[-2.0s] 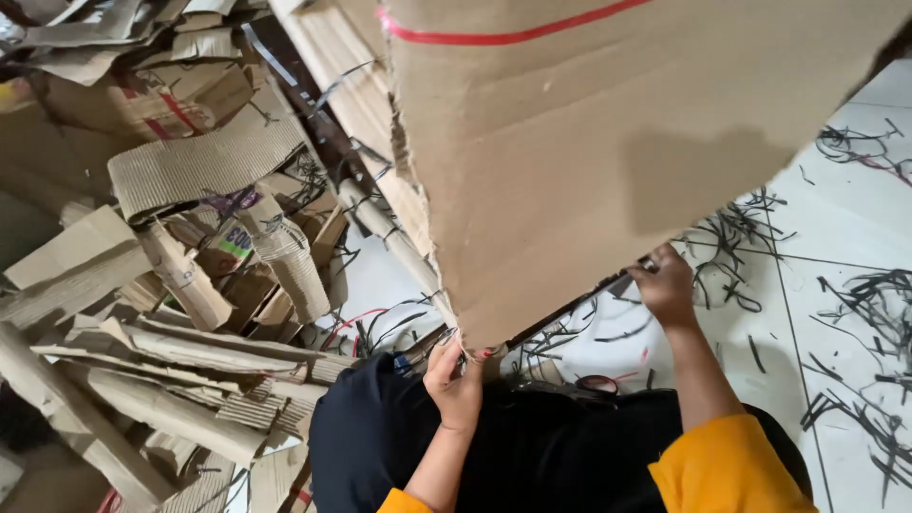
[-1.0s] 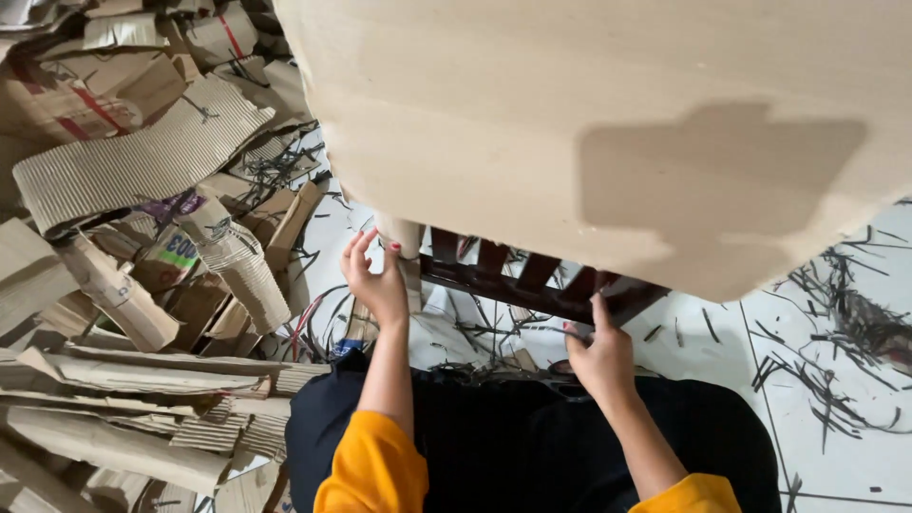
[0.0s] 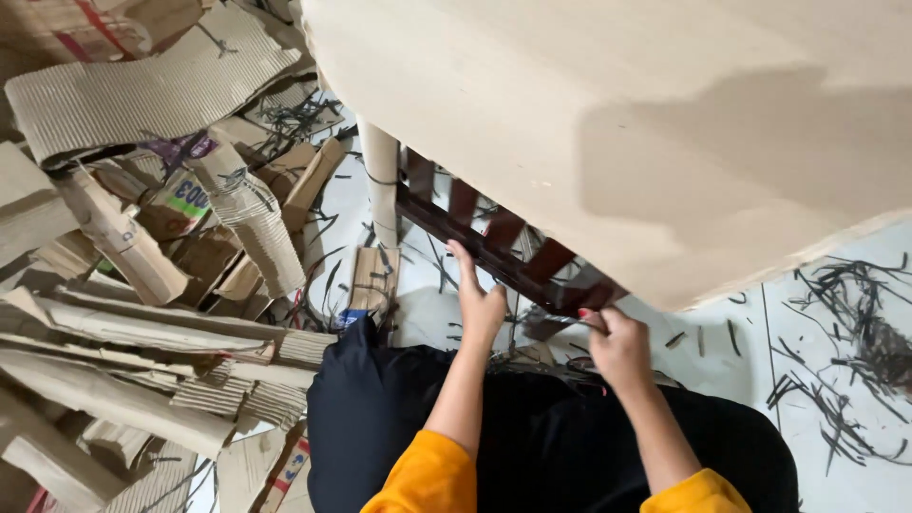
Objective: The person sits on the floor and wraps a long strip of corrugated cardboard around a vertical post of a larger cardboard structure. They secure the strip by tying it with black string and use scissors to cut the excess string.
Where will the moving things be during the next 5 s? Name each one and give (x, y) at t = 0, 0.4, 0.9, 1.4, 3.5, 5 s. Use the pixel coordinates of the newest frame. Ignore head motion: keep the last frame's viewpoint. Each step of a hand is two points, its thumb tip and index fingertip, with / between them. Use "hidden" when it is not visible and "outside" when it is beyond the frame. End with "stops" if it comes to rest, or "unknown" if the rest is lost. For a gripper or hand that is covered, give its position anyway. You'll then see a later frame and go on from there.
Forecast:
cardboard-covered wooden table: (584, 157) (548, 156) stops
long corrugated cardboard strip: hidden hidden hidden hidden (676, 350) (658, 337)
black string: (570, 321) (558, 357) hidden hidden (666, 428) (692, 421)
left hand: (497, 290)/(451, 239) (489, 333)/(471, 270) (477, 361)/(473, 319) (330, 406)/(346, 394) (608, 368)/(585, 344) (499, 374)/(491, 356)
right hand: (584, 315)/(590, 329) (568, 355)/(557, 347) (517, 459)/(542, 425) (330, 326)/(343, 327) (710, 379)/(712, 336) (708, 361)/(716, 351)

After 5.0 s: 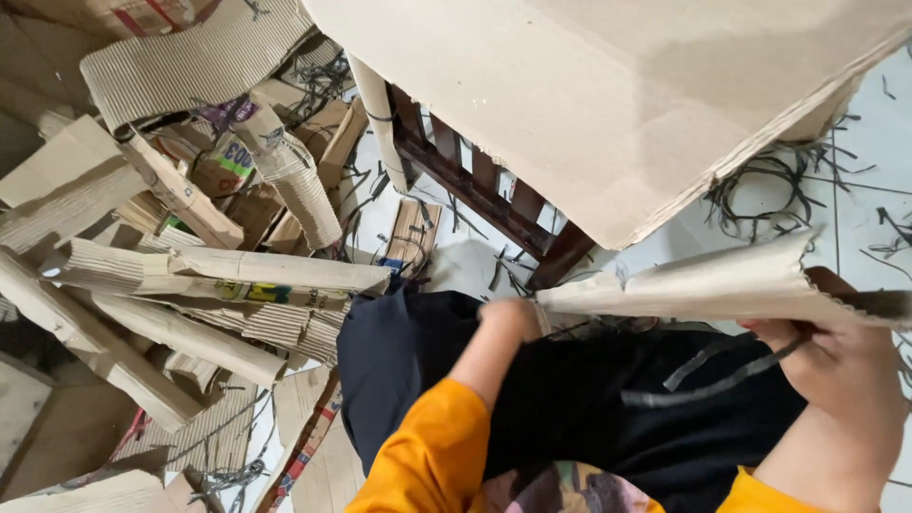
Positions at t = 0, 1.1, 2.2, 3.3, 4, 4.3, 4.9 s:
long corrugated cardboard strip: (698, 289) (582, 252) (559, 254) (559, 247) (559, 247) (559, 247) (621, 288)
black string: (727, 373) (604, 265) (620, 260) (656, 278) (636, 295) (713, 257) (682, 236)
left hand: (530, 328)/(524, 311) (534, 298)/(527, 292) (562, 235)/(524, 215) (628, 313)/(635, 281) (621, 291)/(622, 283) (588, 266)/(547, 216) (591, 304)/(570, 264)
right hand: (749, 311)/(760, 300) (622, 247)/(653, 261) (639, 261)/(671, 245) (674, 289)/(665, 274) (661, 303)/(658, 288) (791, 266)/(806, 256) (737, 168)/(734, 207)

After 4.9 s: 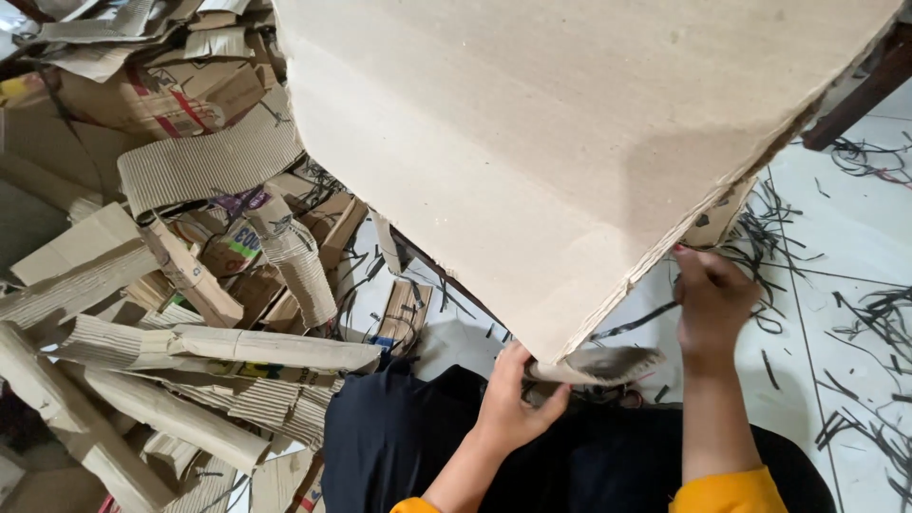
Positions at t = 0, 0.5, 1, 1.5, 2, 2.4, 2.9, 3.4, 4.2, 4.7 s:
long corrugated cardboard strip: (584, 368) (592, 366) (631, 414) (580, 436) (580, 436) (580, 436) (585, 429) (576, 319) (505, 331) (497, 338)
black string: (641, 319) (621, 324) (633, 338) (619, 334) (652, 353) hidden hidden hidden (505, 333) (517, 335)
left hand: (563, 383)/(542, 344) (566, 386)/(546, 339) (579, 408)/(557, 343) (521, 325)/(501, 299) (484, 326)/(491, 327) (469, 371)/(468, 333) (572, 437)/(559, 411) (573, 345)/(547, 335) (527, 340)/(494, 321) (511, 328)/(501, 328)
right hand: (681, 261)/(682, 295) (635, 275)/(630, 271) (640, 287)/(634, 290) (613, 280)/(617, 283) (623, 309)/(632, 316) (630, 328)/(628, 326) (605, 326)/(600, 318) (610, 325)/(604, 318) (598, 322)/(591, 317) (600, 330)/(591, 326)

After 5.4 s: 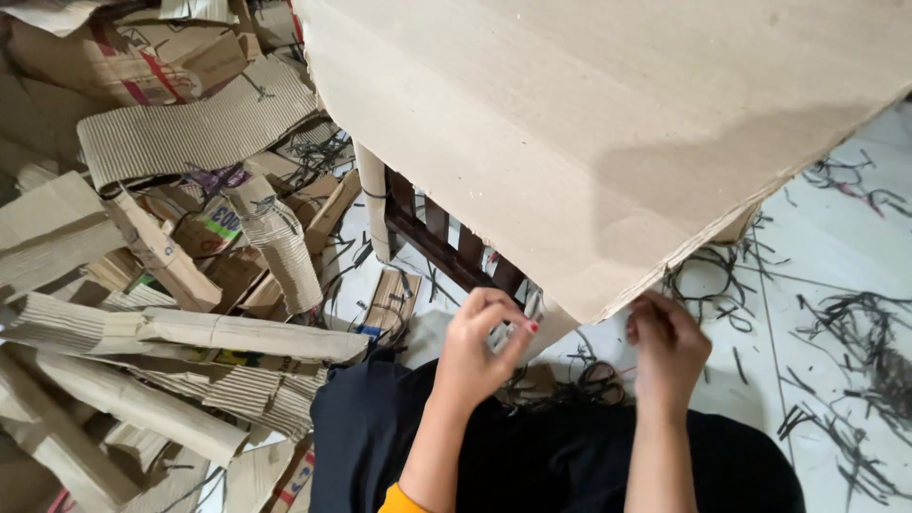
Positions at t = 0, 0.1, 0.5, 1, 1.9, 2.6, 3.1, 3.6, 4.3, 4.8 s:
black string: (570, 328) (574, 341) (602, 336) (564, 309) (584, 324) (593, 324) (577, 344) (558, 312) (546, 304) (535, 303)
left hand: (533, 326)/(526, 325) (552, 340)/(543, 337) (589, 344)/(590, 342) (544, 316)/(544, 313) (548, 322)/(569, 323) (585, 330)/(566, 323) (584, 359)/(571, 338) (543, 320)/(539, 326) (524, 297)/(528, 328) (554, 318)/(538, 292)
right hand: (638, 311)/(634, 304) (622, 321)/(622, 315) (617, 311)/(626, 306) (592, 317)/(597, 318) (590, 324)/(591, 322) (611, 317)/(614, 318) (593, 341)/(584, 334) (633, 299)/(630, 314) (603, 328)/(602, 329) (596, 302)/(584, 291)

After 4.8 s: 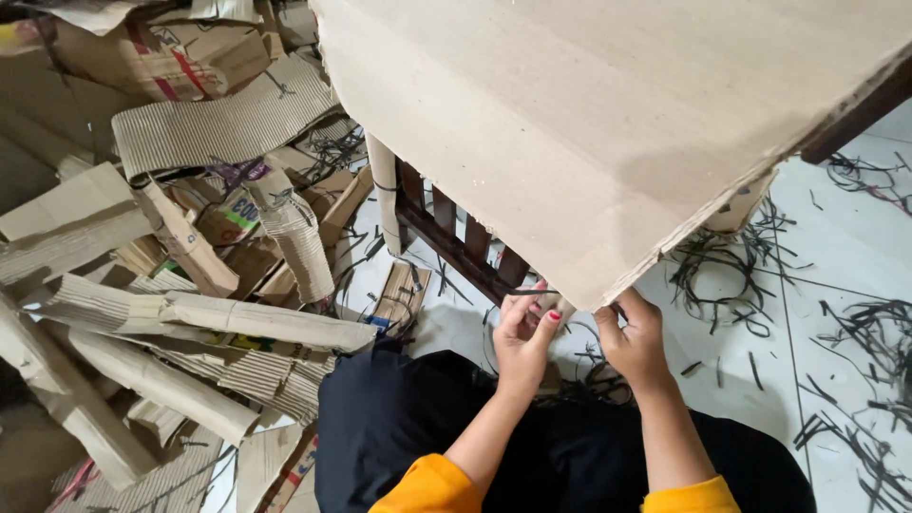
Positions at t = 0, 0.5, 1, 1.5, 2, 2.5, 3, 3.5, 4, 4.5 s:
black string: (539, 292) (569, 307) (580, 324) (581, 313) (572, 313) (548, 299) (573, 325) (562, 331) (563, 331) (555, 330)
black-handled scissors: (601, 382) (601, 382) (601, 382) (601, 382) (601, 382) (601, 382) (601, 382) (601, 382) (601, 382) (591, 364)
left hand: (557, 308)/(542, 283) (567, 297)/(563, 294) (566, 299)/(566, 298) (566, 304)/(565, 307) (578, 319)/(564, 300) (504, 287)/(482, 301) (577, 344)/(576, 316) (553, 309)/(563, 340) (551, 308)/(558, 339) (549, 309)/(555, 340)
right hand: (599, 292)/(587, 281) (595, 295)/(592, 294) (577, 338)/(578, 343) (600, 295)/(587, 299) (582, 318)/(572, 316) (643, 290)/(638, 301) (580, 341)/(577, 338) (628, 358)/(621, 363) (619, 365)/(625, 371) (611, 348)/(617, 343)

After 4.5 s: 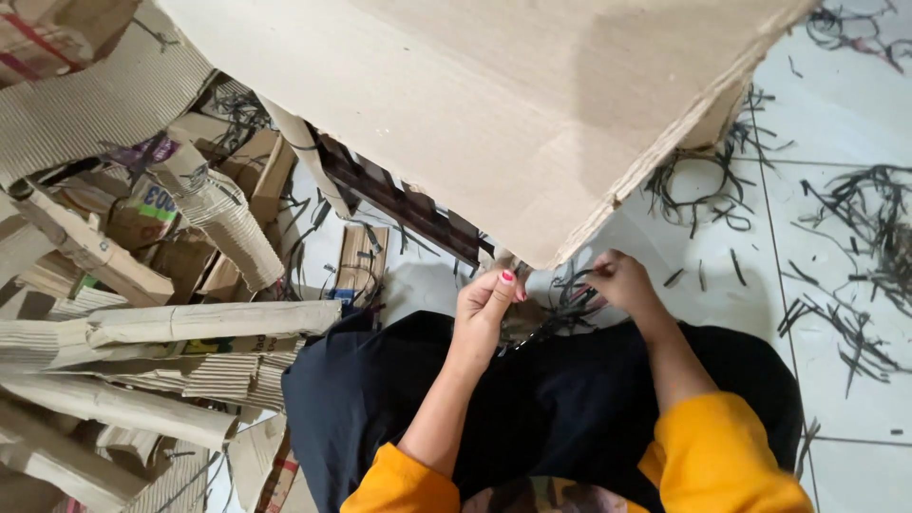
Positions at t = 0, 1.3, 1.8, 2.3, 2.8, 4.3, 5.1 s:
black string: (519, 289) (526, 296) (520, 281) (520, 278) (510, 262) (527, 276) (542, 269)
black-handled scissors: (570, 299) (618, 363) (609, 348) (603, 320) (607, 321) hidden hidden
left hand: (508, 267)/(521, 299) (518, 279)/(532, 302) (507, 293)/(522, 308) (492, 301)/(516, 314) (514, 284)/(502, 262) (537, 262)/(515, 256) (527, 250)/(518, 256)
right hand: (589, 278)/(595, 271) (659, 387)/(642, 369) (668, 407)/(635, 394) (668, 334)/(639, 363) (624, 345)/(636, 359) (597, 251)/(596, 236) (582, 244)/(578, 229)

